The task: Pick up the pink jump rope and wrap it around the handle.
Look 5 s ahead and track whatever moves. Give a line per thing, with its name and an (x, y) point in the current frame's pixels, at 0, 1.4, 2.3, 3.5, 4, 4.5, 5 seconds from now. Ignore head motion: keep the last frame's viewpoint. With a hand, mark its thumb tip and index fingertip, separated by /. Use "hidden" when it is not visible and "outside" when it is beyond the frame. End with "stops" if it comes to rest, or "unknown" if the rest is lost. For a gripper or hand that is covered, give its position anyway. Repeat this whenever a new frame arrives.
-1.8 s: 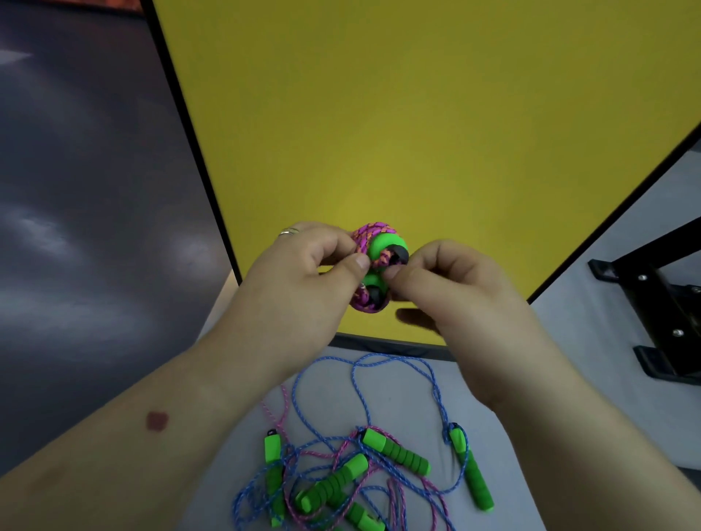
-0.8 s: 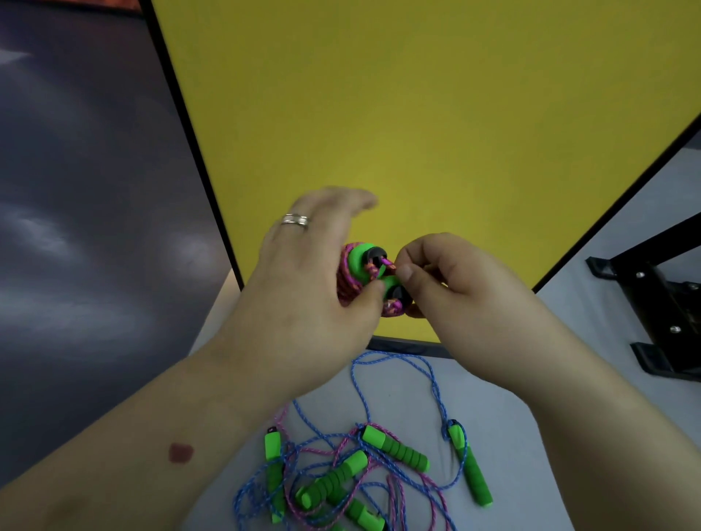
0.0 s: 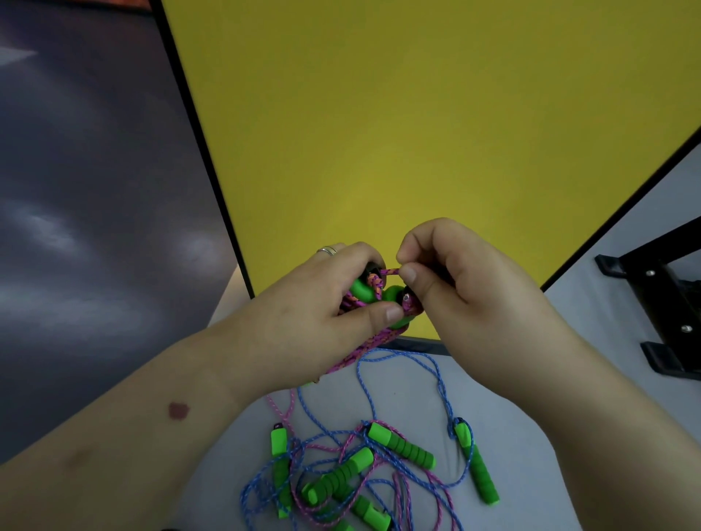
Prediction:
pink jump rope with green handles: (370, 312) (352, 330) (369, 304) hidden hidden hidden hidden
left hand: (398, 306)/(389, 284) (390, 312)/(384, 267) (398, 236)/(395, 257) unknown
right hand: (406, 266)/(404, 269) (403, 258)/(417, 235) (417, 233)/(421, 203) unknown

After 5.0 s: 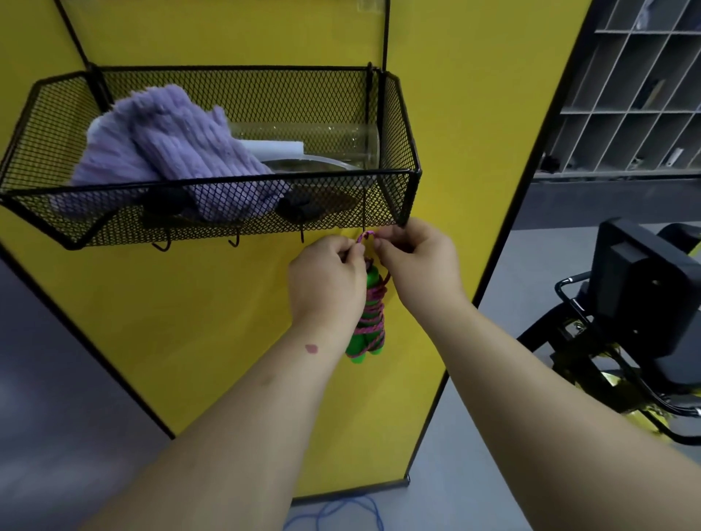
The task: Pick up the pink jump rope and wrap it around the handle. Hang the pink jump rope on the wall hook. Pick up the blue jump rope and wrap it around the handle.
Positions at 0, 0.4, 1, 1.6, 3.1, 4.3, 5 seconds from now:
blue jump rope with green handles: (340, 508) (340, 508) (340, 508) (340, 508) (340, 508) outside outside
left hand: (354, 238)/(359, 249) (355, 249)/(356, 255) (351, 259)/(355, 266) (348, 256)/(352, 264) outside/(264, 503) outside outside
right hand: (380, 243)/(378, 238) (381, 247)/(379, 239) (380, 240)/(366, 229) (374, 244)/(368, 231) outside/(309, 501) outside outside

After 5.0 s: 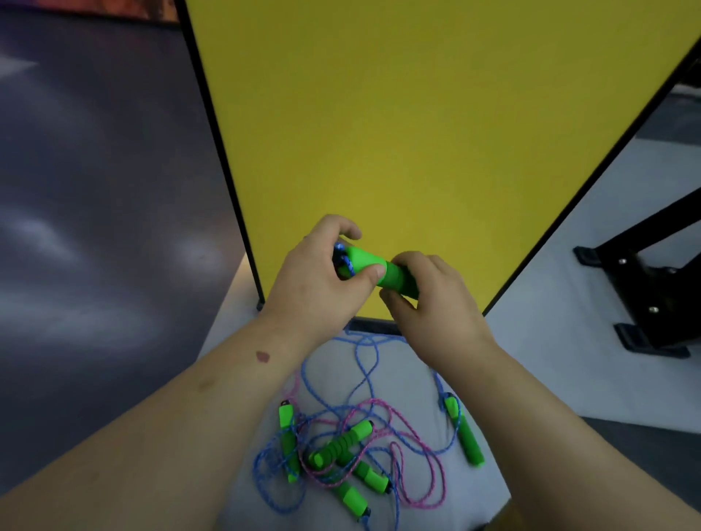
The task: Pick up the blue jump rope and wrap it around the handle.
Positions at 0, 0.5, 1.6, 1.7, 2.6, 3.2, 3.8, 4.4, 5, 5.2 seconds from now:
blue jump rope with green handles: (381, 273) (357, 257) (343, 286) (319, 272) (347, 286) (357, 295) (364, 293) (365, 296) (362, 300) (336, 280)
left hand: (380, 266)/(363, 235) (366, 247)/(348, 234) (374, 266)/(368, 270) (342, 250)/(339, 247) (383, 265)/(372, 257) (397, 279)/(379, 253) (404, 281)/(392, 254) (408, 287)/(397, 262) (405, 296)/(393, 267) (370, 254)/(351, 225)
right hand: (384, 291)/(390, 270) (364, 297)/(370, 290) (394, 276)/(378, 259) (398, 283)/(382, 282) (398, 275)/(392, 275) (400, 254)/(389, 266) (398, 255)/(384, 268) (395, 258)/(387, 254) (396, 263)/(396, 250) (375, 273)/(358, 281)

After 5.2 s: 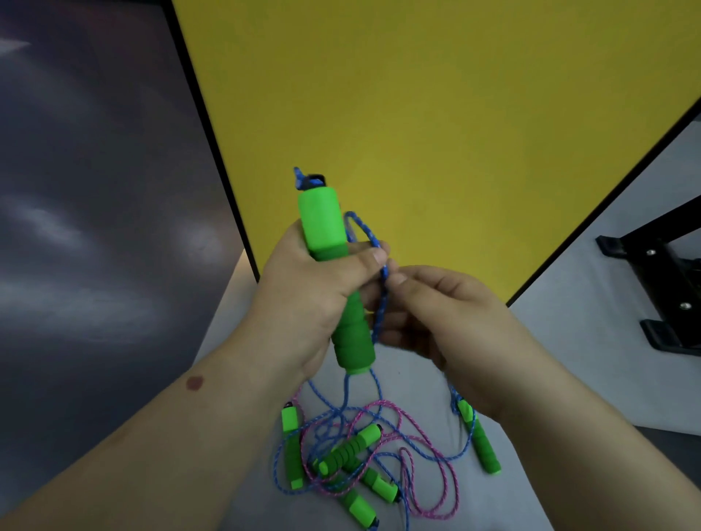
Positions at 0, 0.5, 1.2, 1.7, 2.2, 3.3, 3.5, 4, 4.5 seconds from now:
blue jump rope with green handles: (341, 290) (366, 305) (357, 297) (369, 306) (366, 301) (362, 299) (334, 283) (345, 289) (360, 308)
left hand: (382, 259)/(360, 223) (415, 300)/(402, 256) (409, 279)/(386, 241) (421, 302)/(411, 254) (418, 289)/(406, 246) (412, 288)/(395, 264) (378, 256)/(359, 232) (396, 268)/(371, 234) (412, 301)/(398, 269)
right hand: (389, 282)/(368, 291) (415, 261)/(402, 257) (406, 262)/(387, 268) (419, 256)/(415, 242) (407, 259)/(385, 273) (400, 269)/(386, 264) (375, 315)/(366, 321) (393, 276)/(367, 297) (404, 275)/(400, 272)

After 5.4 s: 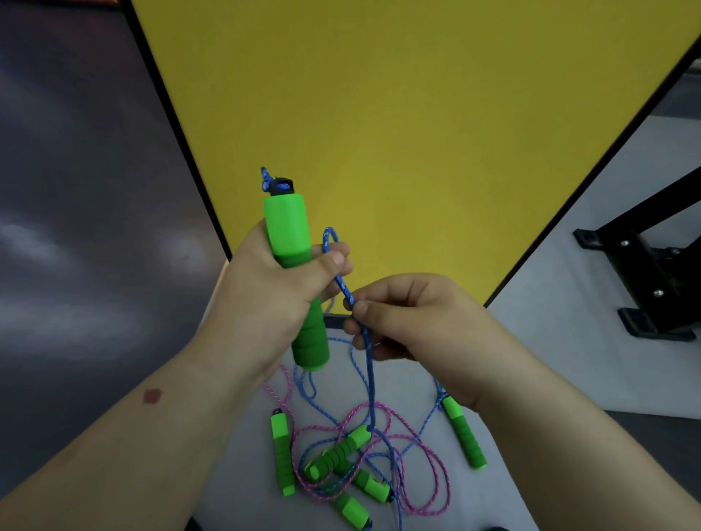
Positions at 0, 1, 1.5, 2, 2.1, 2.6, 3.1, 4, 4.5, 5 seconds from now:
blue jump rope with green handles: (299, 285) (351, 307) (331, 303) (292, 280) (322, 300) (291, 276) (322, 297) (310, 302) (341, 318) (329, 318)
left hand: (344, 254)/(320, 223) (404, 300)/(399, 246) (379, 276)/(360, 244) (332, 248)/(304, 215) (364, 280)/(351, 246) (337, 243)/(306, 211) (373, 276)/(346, 231) (347, 264)/(345, 217) (384, 300)/(383, 260) (359, 274)/(347, 239)
right hand: (361, 308)/(352, 321) (388, 259)/(374, 261) (394, 253)/(381, 249) (368, 291)/(351, 291) (376, 271)/(359, 267) (361, 305)/(343, 317) (372, 268)/(355, 292) (347, 324)/(342, 325) (383, 252)/(374, 252) (378, 268)/(357, 270)

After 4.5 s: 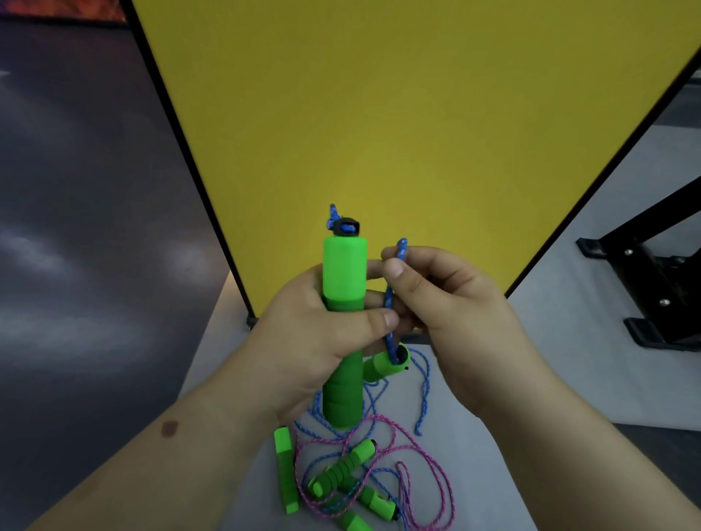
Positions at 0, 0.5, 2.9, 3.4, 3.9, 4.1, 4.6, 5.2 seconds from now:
blue jump rope with green handles: (346, 334) (334, 334) (315, 383) (310, 376) (348, 408) (353, 384) (362, 383) (392, 319)
left hand: (389, 316)/(388, 276) (363, 290)/(351, 254) (352, 358)/(377, 328) (340, 343)/(352, 333) (403, 396)/(417, 363) (376, 396)/(406, 377) (390, 399)/(417, 385) (407, 369)/(394, 256)
right hand: (388, 268)/(379, 268) (383, 284)/(362, 287) (377, 308)/(360, 309) (395, 295)/(373, 286) (371, 282)/(380, 281) (388, 259)/(389, 277) (402, 249)/(404, 285) (427, 239)/(431, 275)

